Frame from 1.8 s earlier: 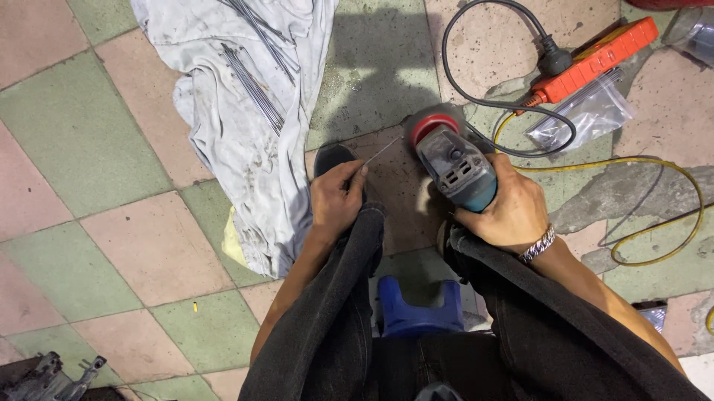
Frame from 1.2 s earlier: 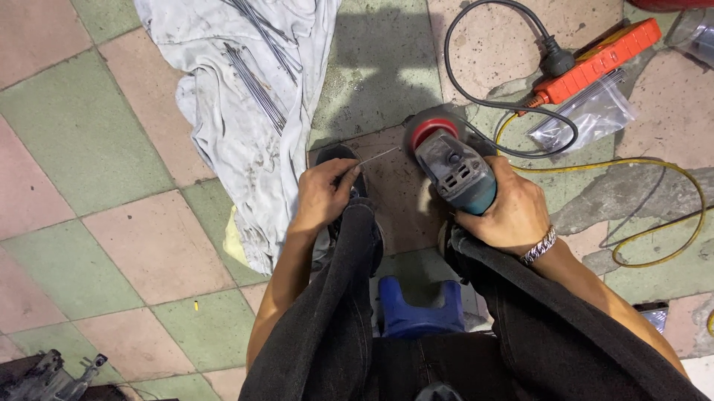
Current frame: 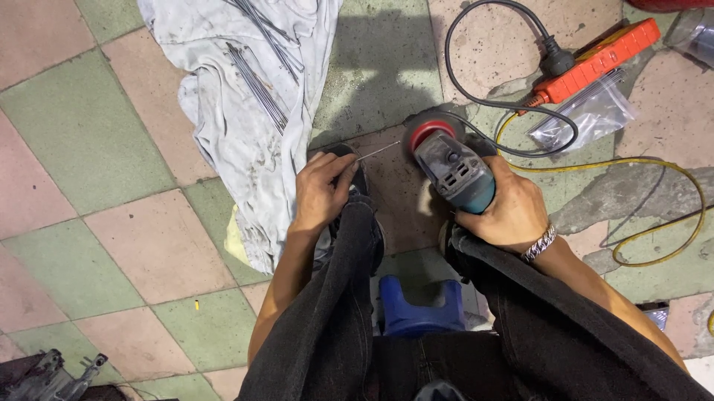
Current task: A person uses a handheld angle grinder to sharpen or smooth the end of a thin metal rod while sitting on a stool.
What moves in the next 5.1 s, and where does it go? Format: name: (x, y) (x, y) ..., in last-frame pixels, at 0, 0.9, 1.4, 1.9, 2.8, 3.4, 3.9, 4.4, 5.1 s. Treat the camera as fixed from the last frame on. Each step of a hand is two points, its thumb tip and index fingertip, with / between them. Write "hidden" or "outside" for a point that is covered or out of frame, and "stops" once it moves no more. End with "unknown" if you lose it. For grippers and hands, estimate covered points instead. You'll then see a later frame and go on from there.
angle grinder with red wheel: (453, 168) (440, 170) (438, 171) (438, 173) (446, 166) (452, 162) (454, 165) (456, 164) (468, 157)
thin metal rod: (361, 158) (375, 155) (376, 157) (377, 159) (372, 160) (327, 152) (256, 87) hidden hidden
thin metal rod: hidden hidden hidden hidden hidden hidden hidden (268, 79) (335, 155)
left hand: (354, 165)/(357, 161) (370, 158)/(376, 149) (375, 161)/(382, 155) (379, 161)/(384, 155) (362, 167)/(372, 163) (325, 145)/(340, 151) (275, 95)/(271, 96) (279, 91)/(276, 90) (337, 149)/(339, 139)
right hand: (457, 214)/(480, 168) (447, 214)/(465, 168) (448, 215)/(463, 169) (447, 217)/(462, 171) (452, 212)/(475, 166) (455, 208)/(482, 164) (456, 208)/(480, 167) (457, 209)/(481, 166) (464, 202)/(487, 161)

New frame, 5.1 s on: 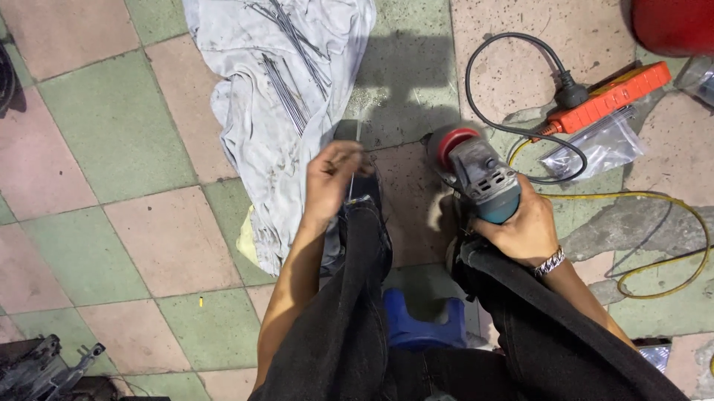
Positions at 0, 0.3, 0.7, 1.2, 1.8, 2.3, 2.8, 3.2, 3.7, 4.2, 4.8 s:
angle grinder with red wheel: (481, 175) (486, 177) (471, 184) stops
thin metal rod: (355, 163) (374, 168) (387, 174) (391, 173) (392, 171) (386, 172) stops
left hand: (357, 157)/(360, 147) (379, 164)/(379, 150) (388, 173)/(390, 165) (391, 176)/(393, 171) (390, 176)/(391, 172) (385, 175)/(387, 169) (387, 180)/(388, 175) (384, 178)/(387, 172) (388, 181)/(388, 180) (390, 182)/(390, 177) (384, 180)/(387, 180)

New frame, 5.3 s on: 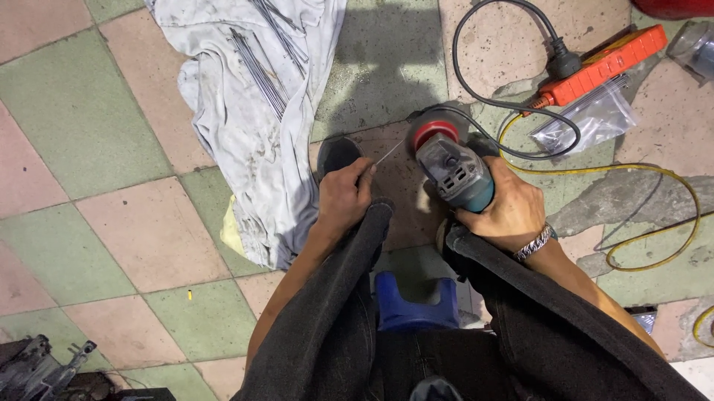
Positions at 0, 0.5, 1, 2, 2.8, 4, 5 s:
angle grinder with red wheel: (454, 168) (455, 167) (461, 160) (467, 155) (464, 163) (459, 163) (452, 160)
thin metal rod: (375, 164) (374, 161) (365, 157) (368, 119) (376, 151) (371, 153) (372, 143)
left hand: (372, 167)/(375, 167) (368, 165)/(373, 164) (364, 160)/(366, 156) (367, 132)/(371, 121) (374, 149)/(379, 152) (371, 154)/(370, 154) (364, 151)/(368, 149)
right hand: (457, 211)/(481, 164) (459, 211)/(484, 165) (466, 206)/(492, 159) (466, 202)/(494, 156) (465, 210)/(485, 167) (460, 210)/(483, 164) (455, 205)/(481, 162)

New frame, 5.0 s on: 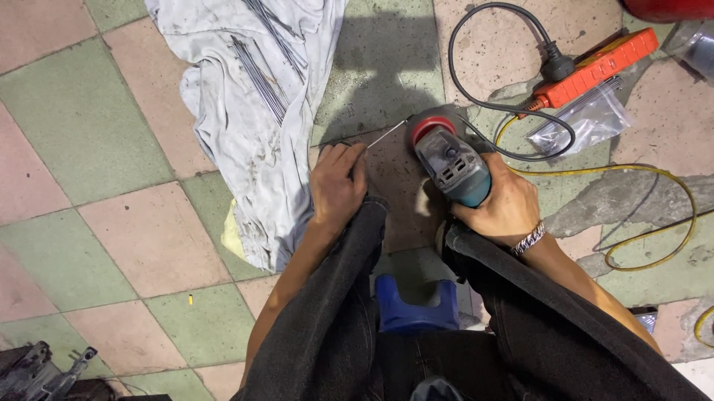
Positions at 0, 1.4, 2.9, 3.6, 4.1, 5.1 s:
angle grinder with red wheel: (451, 162) (452, 159) (449, 132) (438, 142) (461, 147) (457, 152)
thin metal rod: (371, 145) (373, 147) (339, 139) hidden hidden hidden
thin metal rod: hidden hidden hidden (266, 79) (296, 100) (373, 153)
left hand: (363, 153)/(367, 151) (362, 153)/(368, 152) (338, 134)/(346, 133) (288, 91)/(286, 94) (334, 134)/(340, 129) (368, 154)/(370, 150)
right hand: (454, 206)/(479, 163) (454, 204)/(479, 162) (449, 182)/(473, 142) (439, 191)/(460, 150) (458, 194)/(483, 154) (459, 197)/(484, 150)

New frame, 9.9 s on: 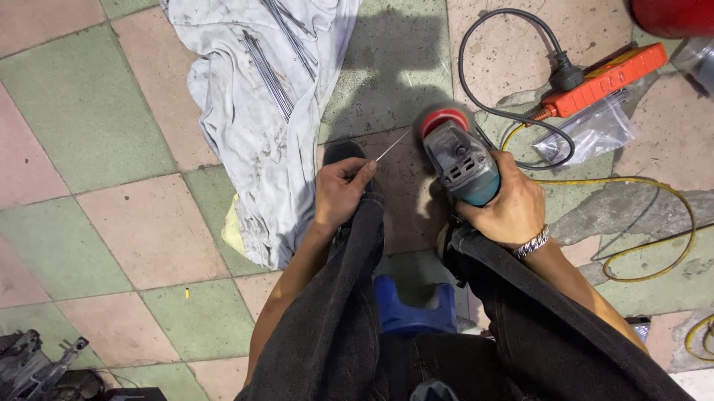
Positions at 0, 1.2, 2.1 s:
thin metal rod: (378, 158) (363, 157) (377, 143)
left hand: (372, 161)/(377, 163) (361, 158)/(362, 142) (374, 149)/(373, 144)

